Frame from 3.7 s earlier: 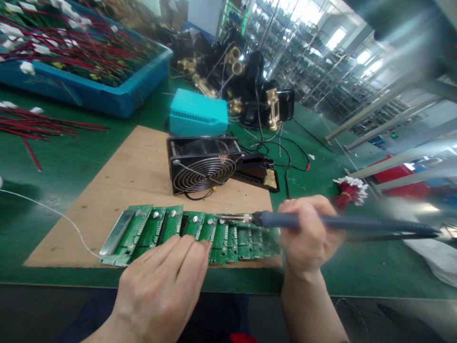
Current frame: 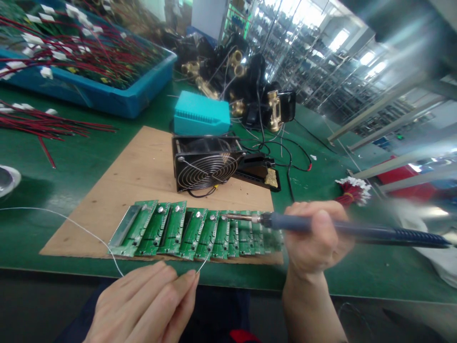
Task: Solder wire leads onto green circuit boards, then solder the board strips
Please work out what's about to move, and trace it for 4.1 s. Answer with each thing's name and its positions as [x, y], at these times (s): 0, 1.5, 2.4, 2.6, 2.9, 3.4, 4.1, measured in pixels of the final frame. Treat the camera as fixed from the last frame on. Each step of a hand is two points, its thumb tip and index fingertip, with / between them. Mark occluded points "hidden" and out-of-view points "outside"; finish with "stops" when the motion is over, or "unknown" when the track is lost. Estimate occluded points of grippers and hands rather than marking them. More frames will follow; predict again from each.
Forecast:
left hand: [191, 273]/[193, 283] [193, 269]/[193, 287] [195, 264]/[198, 281] [199, 261]/[199, 277] [200, 259]/[202, 271] [195, 265]/[197, 279] [199, 260]/[199, 277]
right hand: [313, 207]/[301, 215] [302, 207]/[291, 218] [304, 208]/[293, 218] [302, 207]/[292, 217] [301, 208]/[291, 218] [305, 209]/[295, 219] [304, 210]/[293, 220]

